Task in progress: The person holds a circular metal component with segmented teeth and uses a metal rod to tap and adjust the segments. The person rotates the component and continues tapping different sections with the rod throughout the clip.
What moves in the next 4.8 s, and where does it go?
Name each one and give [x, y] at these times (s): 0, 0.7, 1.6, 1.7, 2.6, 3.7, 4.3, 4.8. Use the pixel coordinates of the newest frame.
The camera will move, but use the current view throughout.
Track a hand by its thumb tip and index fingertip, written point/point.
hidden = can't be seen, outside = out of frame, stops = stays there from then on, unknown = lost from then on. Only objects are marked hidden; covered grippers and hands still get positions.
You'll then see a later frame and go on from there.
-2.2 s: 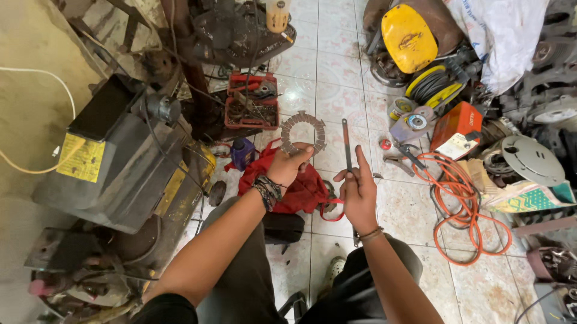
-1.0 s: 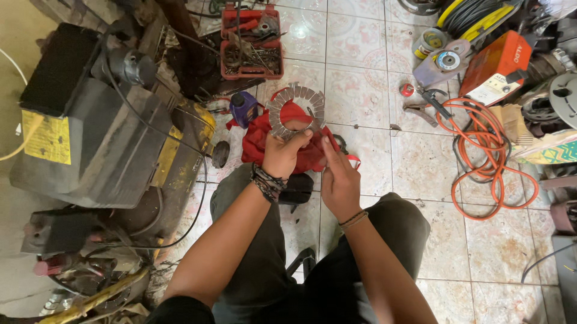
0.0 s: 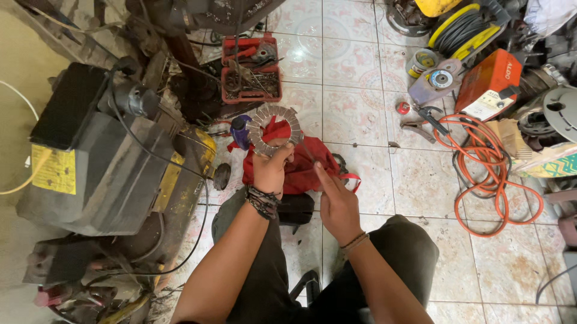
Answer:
segmented metal clutch plate ring: [274, 130] [284, 132] [274, 129] [269, 127] [281, 133] [273, 128] [289, 133] [297, 139]
thin hacksaw blade: [323, 176] [326, 177] [323, 178] [324, 179] [326, 181] [332, 185] [339, 185] [351, 182]
left hand: [291, 143]/[289, 145] [299, 148]/[297, 149] [289, 146]/[285, 151] [280, 148]/[279, 151] [296, 147]/[293, 148] [290, 145]/[287, 147] [300, 149]/[300, 151] [306, 159]/[305, 157]
right hand: [327, 190]/[315, 165] [328, 191]/[318, 167] [329, 195]/[316, 170] [329, 195]/[317, 169] [328, 192]/[315, 168] [335, 196]/[323, 172] [339, 190]/[330, 170] [347, 183]/[354, 160]

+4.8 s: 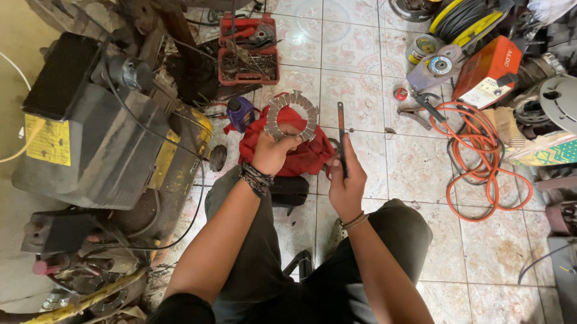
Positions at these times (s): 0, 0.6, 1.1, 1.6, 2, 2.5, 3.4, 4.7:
segmented metal clutch plate ring: [292, 118] [288, 118] [292, 116] [293, 117] [290, 117] [285, 116] [308, 133] [325, 131]
thin hacksaw blade: [343, 160] [349, 144] [387, 150] [388, 156] [384, 159] [377, 149] [358, 158] [346, 160]
left hand: [300, 138]/[299, 136] [299, 141]/[299, 136] [301, 137]/[301, 134] [302, 140]/[302, 136] [299, 137]/[299, 134] [294, 138]/[294, 134] [309, 154]/[312, 150] [323, 158]/[317, 165]
right hand: [340, 162]/[347, 138] [350, 148]/[344, 136] [365, 147]/[354, 144] [363, 149]/[350, 149] [358, 152]/[344, 150] [373, 147]/[364, 140] [350, 149]/[347, 137] [340, 147]/[335, 147]

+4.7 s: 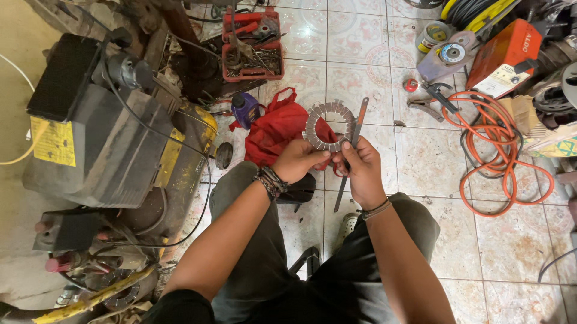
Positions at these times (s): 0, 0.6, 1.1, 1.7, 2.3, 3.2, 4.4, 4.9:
segmented metal clutch plate ring: [329, 126] [328, 123] [310, 107] [306, 103] [302, 101] [307, 103] [333, 127] [308, 111]
thin hacksaw blade: [351, 155] [348, 154] [343, 151] [326, 149] [325, 153] [324, 151] [359, 142] [335, 146]
left hand: [327, 153]/[321, 161] [323, 147]/[320, 148] [311, 133]/[308, 139] [300, 130]/[298, 138] [298, 129]/[296, 138] [302, 131]/[300, 140] [325, 150]/[327, 150] [300, 137]/[300, 139]
right hand: [345, 142]/[339, 142] [344, 141]/[338, 139] [343, 150]/[341, 137] [330, 159]/[326, 139] [325, 159]/[313, 139] [328, 159]/[315, 137] [354, 142]/[372, 120] [336, 159]/[332, 130]

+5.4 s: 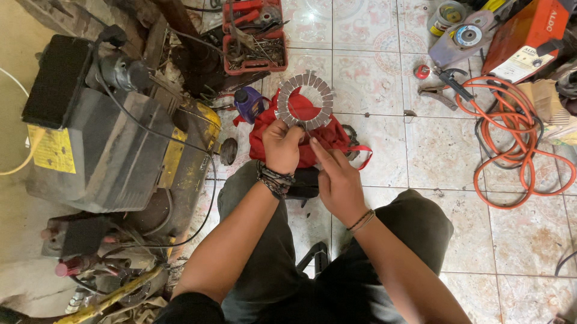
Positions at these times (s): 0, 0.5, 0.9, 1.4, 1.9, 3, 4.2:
right hand: [327, 166]/[313, 141] [329, 167]/[313, 143] [329, 167]/[314, 142] [328, 167]/[312, 141] [326, 164]/[312, 138] [325, 165]/[309, 140] [335, 160]/[327, 134]

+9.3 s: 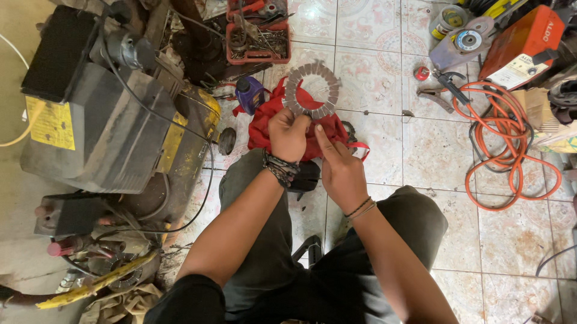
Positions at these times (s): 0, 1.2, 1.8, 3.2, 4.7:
segmented metal clutch plate ring: [312, 90] [310, 90] [307, 89] [344, 109] [320, 87]
thin hacksaw blade: [327, 141] [327, 142] [326, 143] [366, 135] [341, 143]
left hand: [303, 121]/[304, 127] [301, 121]/[302, 127] [300, 119]/[302, 125] [331, 126]/[328, 136] [305, 107]/[312, 119]
right hand: [329, 153]/[317, 128] [328, 155]/[316, 129] [330, 156]/[317, 132] [360, 129]/[351, 129] [342, 157]/[330, 128]

